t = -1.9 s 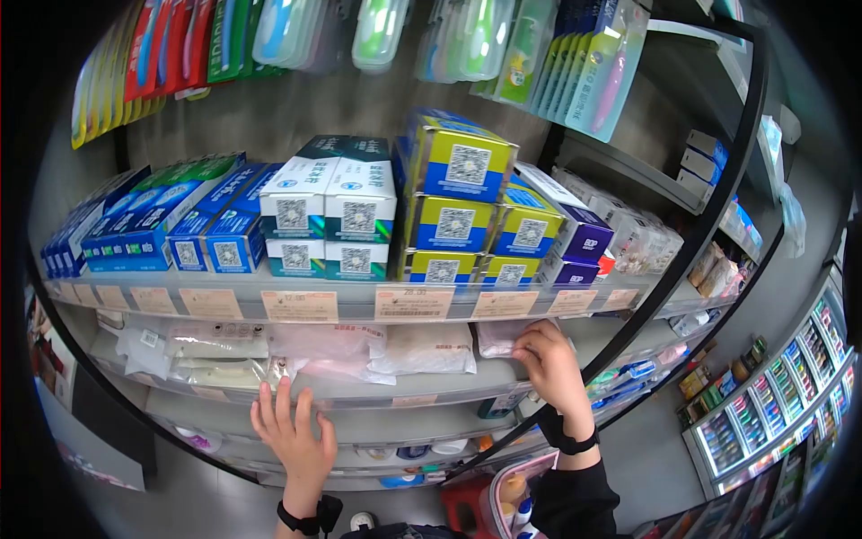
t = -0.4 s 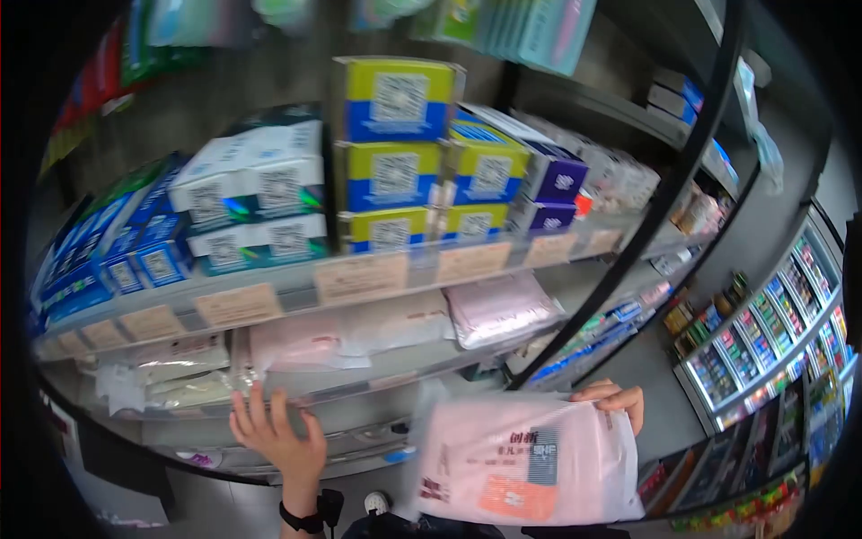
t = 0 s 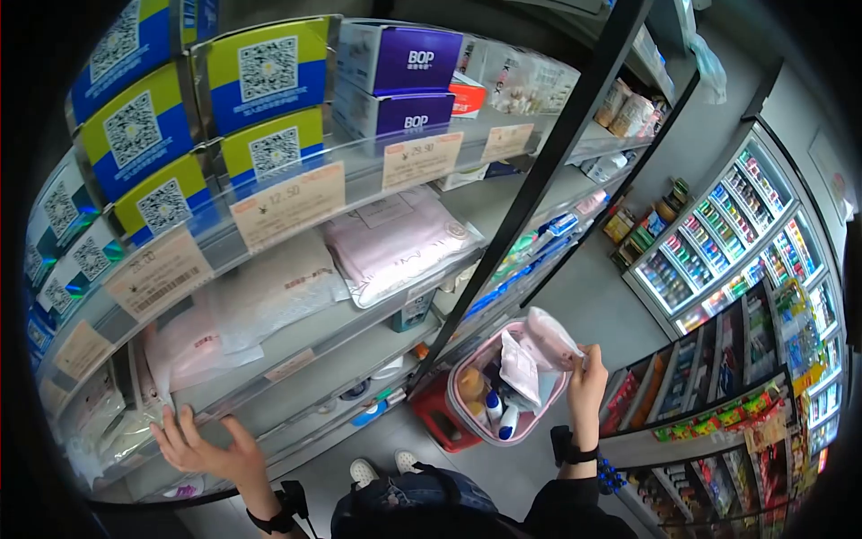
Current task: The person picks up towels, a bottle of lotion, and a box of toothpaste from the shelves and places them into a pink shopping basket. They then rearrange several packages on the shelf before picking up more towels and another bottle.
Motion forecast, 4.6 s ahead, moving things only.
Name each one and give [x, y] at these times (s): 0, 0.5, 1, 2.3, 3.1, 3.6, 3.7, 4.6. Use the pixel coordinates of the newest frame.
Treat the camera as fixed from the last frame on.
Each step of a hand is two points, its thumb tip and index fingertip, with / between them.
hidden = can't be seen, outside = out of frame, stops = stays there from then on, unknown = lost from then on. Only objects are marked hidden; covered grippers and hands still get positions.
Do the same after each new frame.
pink towel in frosted bag: [550, 340] [523, 377] [542, 371] stops
pink towel in clear bag with cream header: [119, 411] [119, 411] [119, 411] [308, 396] [516, 372] [507, 380] [504, 379] [507, 389]
left hand: [213, 416]/[181, 404] [211, 419]/[180, 405] [215, 435]/[184, 411] [361, 483]/[371, 479] [317, 462]/[317, 456] [303, 469]/[302, 463] [299, 469]/[297, 464] [117, 437]/[112, 428]
right hand: [579, 359]/[581, 353] [539, 394]/[543, 386] [472, 390]/[475, 382] [373, 454]/[360, 415] [518, 399]/[533, 384] [508, 414]/[533, 395] [507, 414]/[527, 389] [462, 395]/[462, 386]

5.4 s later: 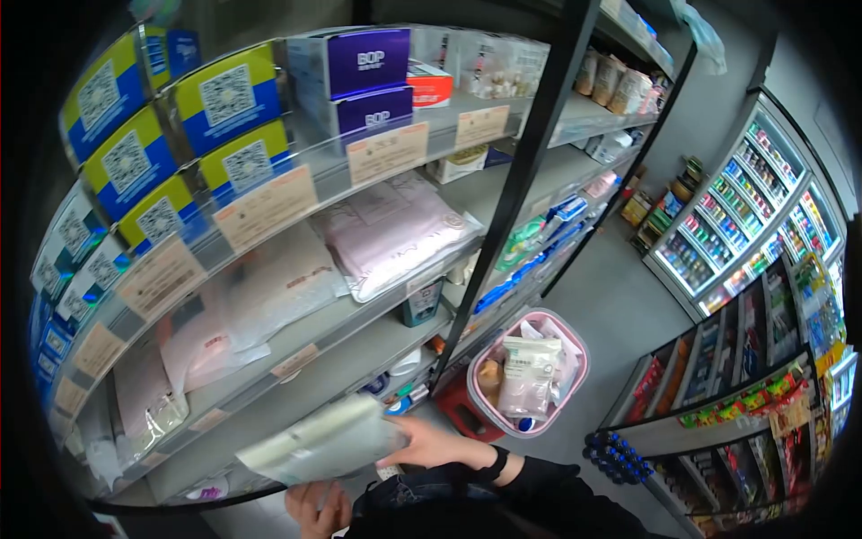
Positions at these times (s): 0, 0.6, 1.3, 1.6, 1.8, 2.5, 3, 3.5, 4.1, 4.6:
gray towel in clear bag with cream header: [323, 442] [566, 354] [534, 335] [524, 330] [528, 335] [549, 340] stops
gray towel in frosted bag: [101, 451] [101, 451] [101, 451] [101, 451] [101, 451] [97, 455] [188, 478] [319, 474] [575, 404] [530, 347]
left hand: [340, 495]/[340, 487] [330, 472]/[330, 467] [340, 484]/[341, 480] [330, 496]/[328, 491] [288, 502]/[279, 495] [121, 479]/[111, 470] [257, 532]/[258, 526] [282, 505]/[281, 503] [334, 471]/[335, 467] [369, 452]/[369, 449]
right hand: [383, 464]/[363, 423] [589, 376]/[591, 358] [554, 351]/[549, 340] [552, 344]/[548, 337] [546, 343]/[538, 332] [403, 399]/[396, 394] [234, 518]/[219, 489] [355, 493]/[349, 473] [556, 427]/[573, 422] [541, 369]/[561, 337]

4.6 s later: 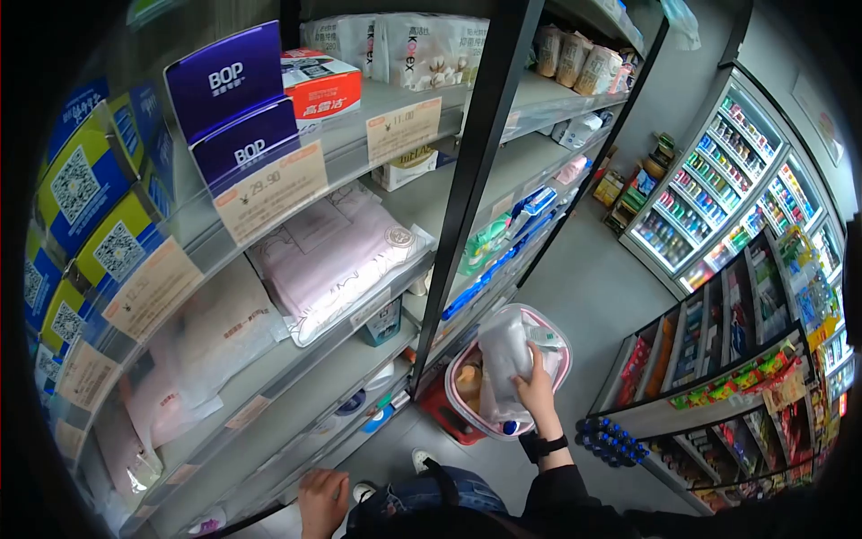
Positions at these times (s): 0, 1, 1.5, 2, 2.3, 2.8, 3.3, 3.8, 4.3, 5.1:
gray towel in frosted bag: [505, 354] [518, 326] [516, 327] [524, 331] stops
cream towel in cat-print bag: hidden hidden hidden hidden hidden hidden hidden [205, 533] [367, 448] [484, 363]
left hand: [347, 482]/[346, 479] [377, 495]/[376, 491] [360, 501]/[357, 498] outside unknown
right hand: [519, 375]/[537, 340] [531, 319]/[529, 323] [538, 322]/[542, 315] [425, 407]/[420, 403] [357, 446]/[352, 440] [328, 481]/[322, 473] [320, 499]/[313, 491] outside/[216, 523] [392, 479]/[391, 450] [495, 381]/[503, 372]

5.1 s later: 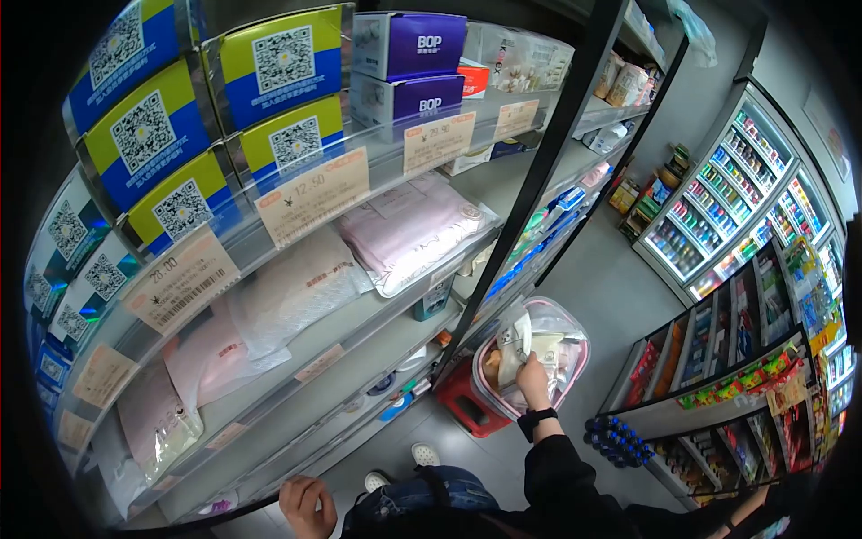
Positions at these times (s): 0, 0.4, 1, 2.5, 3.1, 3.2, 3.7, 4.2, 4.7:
lavender-blue towel in cat-print bag: hidden hidden hidden [311, 477] [590, 328] [584, 334] [549, 352] [551, 339] [546, 343]
left hand: [321, 492]/[323, 489] [302, 500]/[302, 496] unknown
right hand: [524, 365]/[530, 356] [527, 363]/[547, 337] [488, 363]/[487, 357] [358, 530]/[326, 470] [594, 349]/[603, 329] [593, 346]/[599, 326] [561, 361]/[573, 344] [538, 360]/[549, 339] [554, 340]/[562, 326]

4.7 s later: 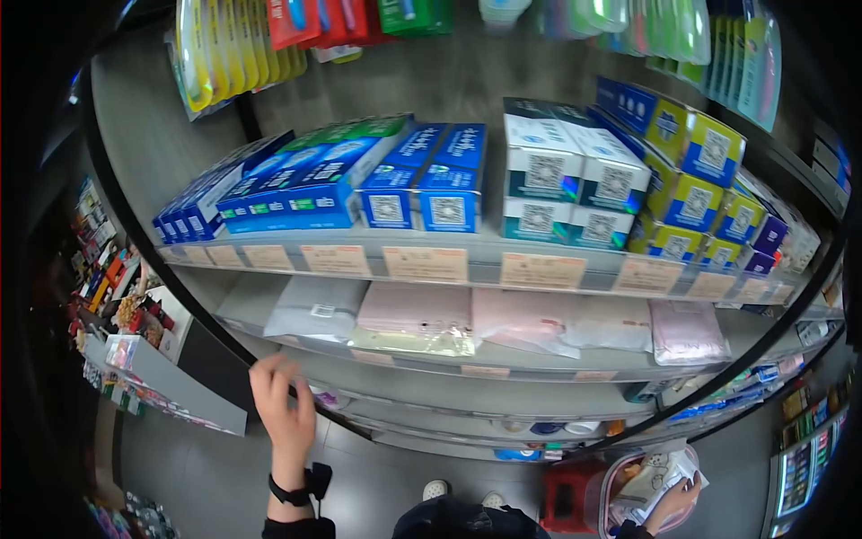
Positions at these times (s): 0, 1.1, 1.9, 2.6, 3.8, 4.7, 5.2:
light blue towel in cat-print bag: hidden hidden [542, 468] [689, 510] [678, 490] stops
left hand: [302, 383]/[298, 369] [245, 285]/[239, 272] [469, 503]/[481, 513] [526, 486]/[538, 486] [451, 455]/[458, 452] [252, 296]/[257, 280] [272, 264]/[278, 246]
right hand: [686, 481]/[698, 474] [624, 473]/[631, 465] [520, 499]/[544, 462] [686, 522]/[699, 517] [646, 507]/[666, 491] [640, 515]/[652, 510] [642, 524]/[656, 521]

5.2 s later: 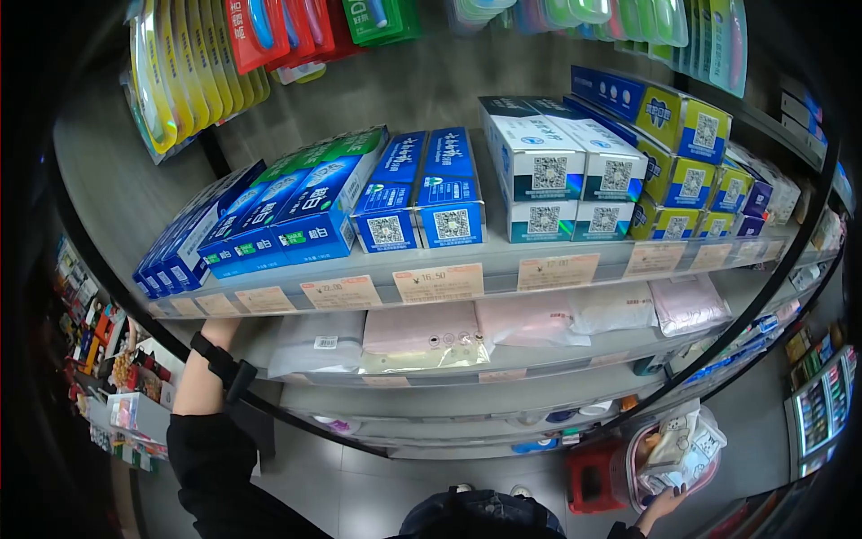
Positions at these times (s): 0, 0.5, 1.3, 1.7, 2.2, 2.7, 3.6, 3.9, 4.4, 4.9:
light blue towel in cat-print bag: hidden hidden hidden hidden [227, 359] [519, 507] [722, 468] [707, 485] [727, 475] [706, 454]
left hand: [263, 302]/[265, 282] [255, 295]/[255, 274] [263, 304]/[258, 276] [260, 302]/[263, 279] [220, 401]/[217, 420] outside [564, 496]/[574, 483] [571, 493]/[581, 482] stops
right hand: [673, 489]/[686, 483] [672, 475]/[682, 470] [691, 471]/[704, 461] [676, 455]/[690, 441] [634, 432]/[644, 417] [530, 473]/[488, 482] [728, 485]/[752, 458] [717, 491]/[715, 478] [739, 488]/[744, 472] [686, 487]/[691, 469]

